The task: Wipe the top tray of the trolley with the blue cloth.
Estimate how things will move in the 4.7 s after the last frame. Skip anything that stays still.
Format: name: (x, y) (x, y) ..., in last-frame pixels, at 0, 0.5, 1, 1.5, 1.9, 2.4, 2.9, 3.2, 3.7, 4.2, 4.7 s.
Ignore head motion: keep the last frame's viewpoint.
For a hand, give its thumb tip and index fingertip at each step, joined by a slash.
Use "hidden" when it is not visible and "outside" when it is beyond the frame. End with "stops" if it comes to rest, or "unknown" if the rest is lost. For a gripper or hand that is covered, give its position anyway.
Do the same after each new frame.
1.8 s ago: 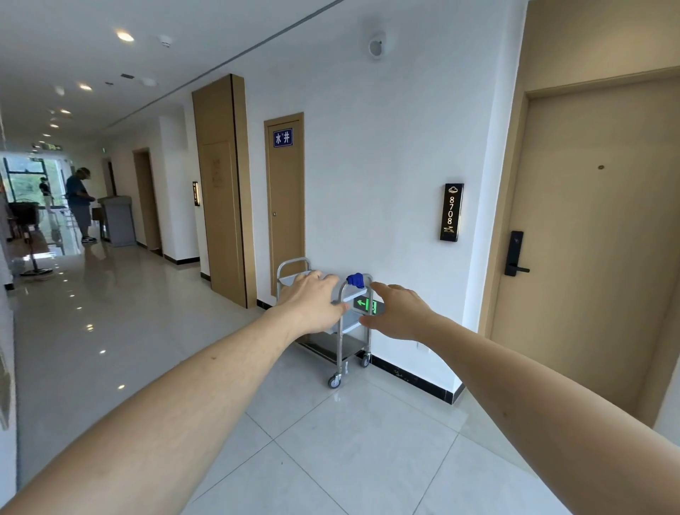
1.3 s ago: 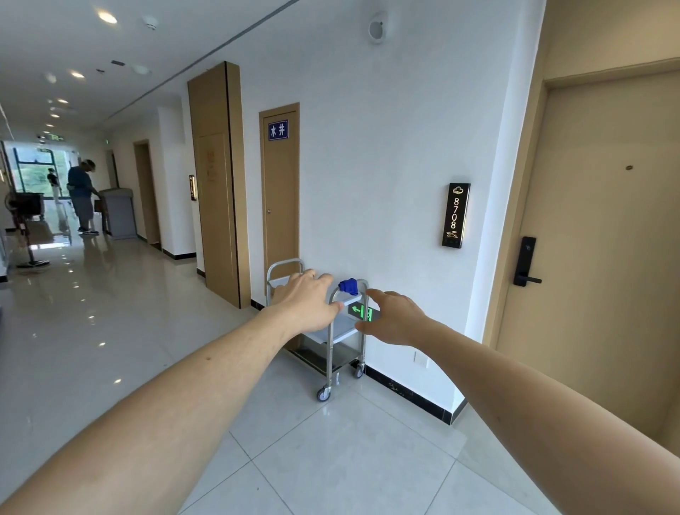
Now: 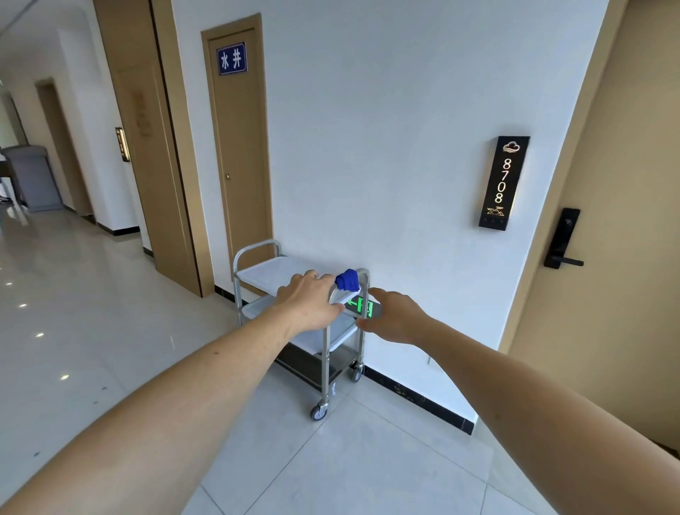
blue cloth: (347, 280) (347, 280) (347, 280) (347, 280) (347, 280) (347, 280) (345, 278) (349, 281) (349, 279) (347, 276) (337, 271)
left hand: (343, 302)/(331, 279) (366, 246)/(354, 229) (373, 241)/(361, 229) (346, 227)/(340, 218) (328, 227)/(323, 221) (332, 245)/(328, 240) (337, 261)/(332, 258) (337, 264)/(332, 261) (334, 268)/(333, 266) (329, 269)/(332, 268) (318, 264)/(321, 262)
right hand: (358, 319)/(370, 290) (377, 258)/(384, 237) (381, 248)/(386, 232) (354, 238)/(362, 227) (335, 237)/(345, 229) (338, 256)/(345, 254) (339, 273)/(346, 274) (333, 277)/(345, 272) (339, 281)/(345, 272) (340, 274)/(342, 270) (330, 271)/(332, 264)

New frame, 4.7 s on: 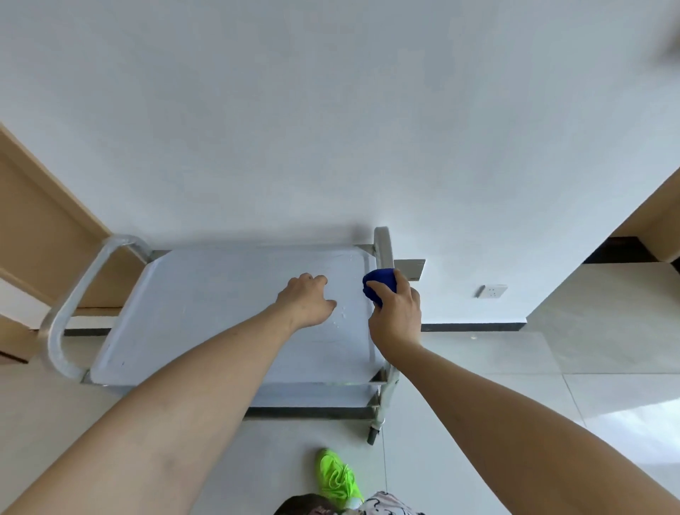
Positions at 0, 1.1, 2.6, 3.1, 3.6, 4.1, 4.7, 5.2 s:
blue cloth: (381, 288) (354, 314) (349, 297) (346, 262) (349, 270) (344, 317) (288, 360) (297, 345)
left hand: (332, 300)/(321, 279) (303, 310)/(300, 295) (305, 336)/(304, 288) (305, 337)/(304, 288) (306, 337)/(306, 287) (280, 330)/(298, 283) (278, 327)/(271, 287) (258, 309)/(266, 286)
right hand: (382, 306)/(368, 283) (343, 329)/(341, 304) (317, 295)/(329, 277) (317, 261)/(327, 246) (319, 267)/(330, 252) (310, 313)/(326, 294) (254, 356)/(267, 336) (261, 344)/(273, 322)

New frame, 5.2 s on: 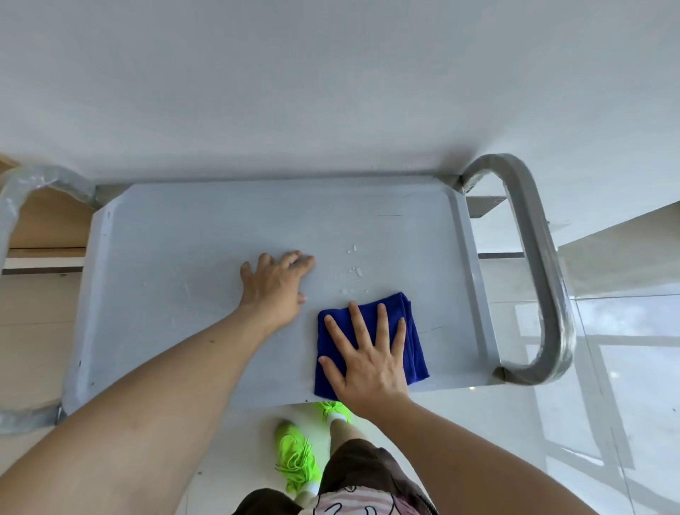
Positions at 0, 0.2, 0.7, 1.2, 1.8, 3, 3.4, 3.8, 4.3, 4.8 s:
blue cloth: (369, 345) (361, 306) (345, 227) (345, 227) (316, 363) (249, 283) (240, 221) (243, 237) (203, 388) (173, 371)
left hand: (302, 292)/(309, 255) (299, 291)/(280, 237) (299, 294)/(283, 242) (296, 288)/(285, 243) (260, 292)/(280, 253) (189, 274)/(177, 228) (187, 275)/(176, 230) (188, 273)/(177, 229) (181, 276)/(168, 235) (119, 331)/(108, 289)
right hand: (324, 356)/(333, 316) (319, 312)/(329, 275) (306, 225)/(320, 196) (306, 225)/(322, 197) (275, 354)/(303, 320) (204, 290)/(222, 251) (194, 225)/(214, 191) (199, 242)/(220, 209) (150, 398)/(181, 350) (117, 388)/(134, 342)

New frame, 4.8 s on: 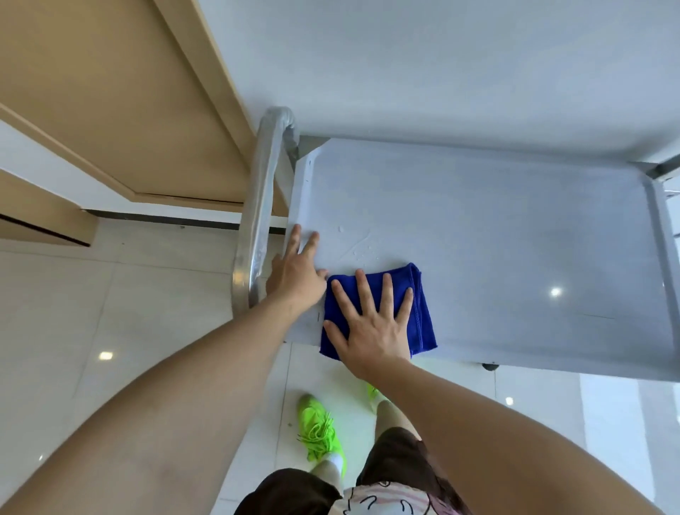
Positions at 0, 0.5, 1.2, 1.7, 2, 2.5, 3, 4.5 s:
blue cloth: (377, 312) (359, 218) (349, 197) (341, 277) (349, 322) (401, 328) (381, 330) (501, 346)
left hand: (323, 269)/(316, 230) (309, 274)/(302, 221) (320, 299)/(314, 278) (300, 369)/(300, 348) (303, 379)/(300, 353) (358, 359)/(354, 331) (331, 365)/(325, 340) (457, 356)/(454, 330)
right hand: (329, 318)/(340, 281) (315, 220)/(326, 189) (308, 198)/(319, 169) (295, 283)/(306, 246) (298, 333)/(311, 292) (357, 352)/(356, 306) (333, 353)/(333, 308) (448, 373)/(446, 333)

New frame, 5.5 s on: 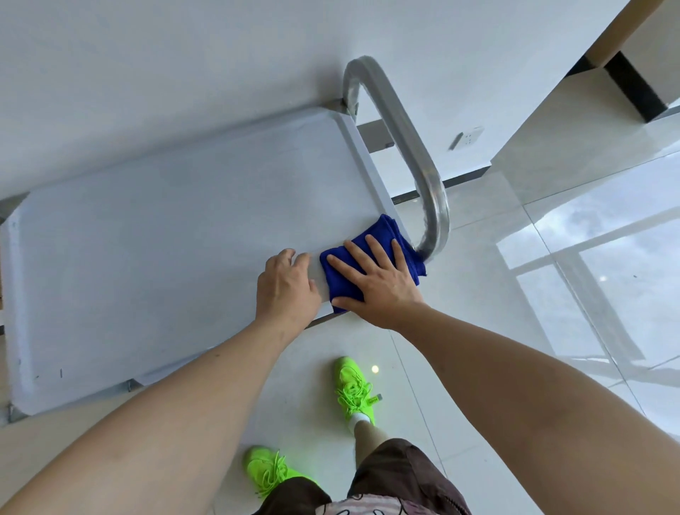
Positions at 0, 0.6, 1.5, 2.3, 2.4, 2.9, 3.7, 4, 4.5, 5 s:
blue cloth: (373, 263) (361, 225) (210, 247) (63, 255) (64, 243) (156, 193) (321, 164) (339, 231) (340, 322) (364, 339)
left hand: (306, 278)/(303, 255) (280, 267)/(275, 250) (131, 309)/(123, 293) (44, 335)/(41, 321) (52, 325)/(48, 314) (132, 272)/(127, 260) (250, 223)/(245, 210) (236, 277)/(232, 260) (238, 388)/(236, 367) (283, 436)/(277, 410)
right hand: (335, 295)/(333, 252) (317, 231)/(329, 200) (161, 262)/(176, 224) (6, 281)/(18, 247) (8, 269)/(19, 237) (110, 208)/(121, 179) (281, 161)/(298, 136) (296, 225)/(317, 196) (302, 324)/(319, 290) (345, 364)/(333, 329)

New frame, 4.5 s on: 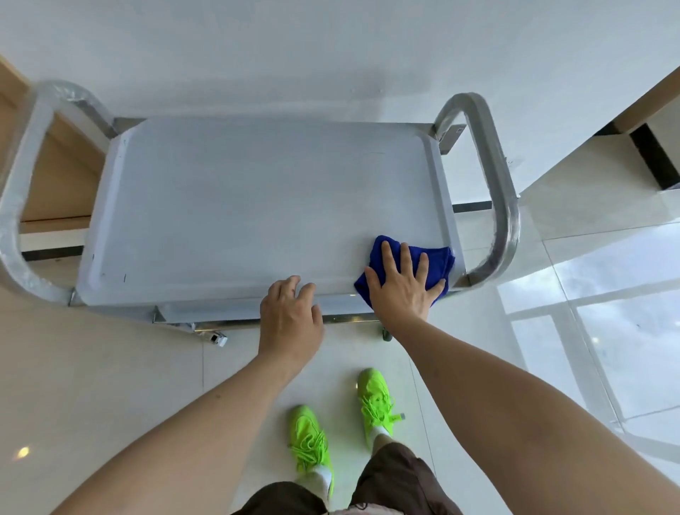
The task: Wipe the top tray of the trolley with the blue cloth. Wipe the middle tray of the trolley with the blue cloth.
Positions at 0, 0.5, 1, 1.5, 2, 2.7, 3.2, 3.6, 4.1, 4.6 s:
blue cloth: (405, 272) (420, 293) (422, 346) (391, 309) (388, 298) (391, 276) (393, 261) (386, 236) (376, 196) (378, 193)
left hand: (311, 305)/(309, 289) (340, 358)/(335, 337) (363, 381)/(352, 360) (340, 327)/(332, 310) (350, 285)/(342, 269) (357, 271)/(356, 251) (360, 262)/(358, 247) stops
right hand: (371, 266)/(388, 242) (396, 315)/(396, 278) (406, 365)/(403, 335) (378, 317)/(376, 297) (362, 300)/(370, 276) (370, 272)/(373, 250) (370, 257)/(374, 235) (362, 235)/(367, 215) (354, 196)/(360, 179) (358, 191)/(361, 180)

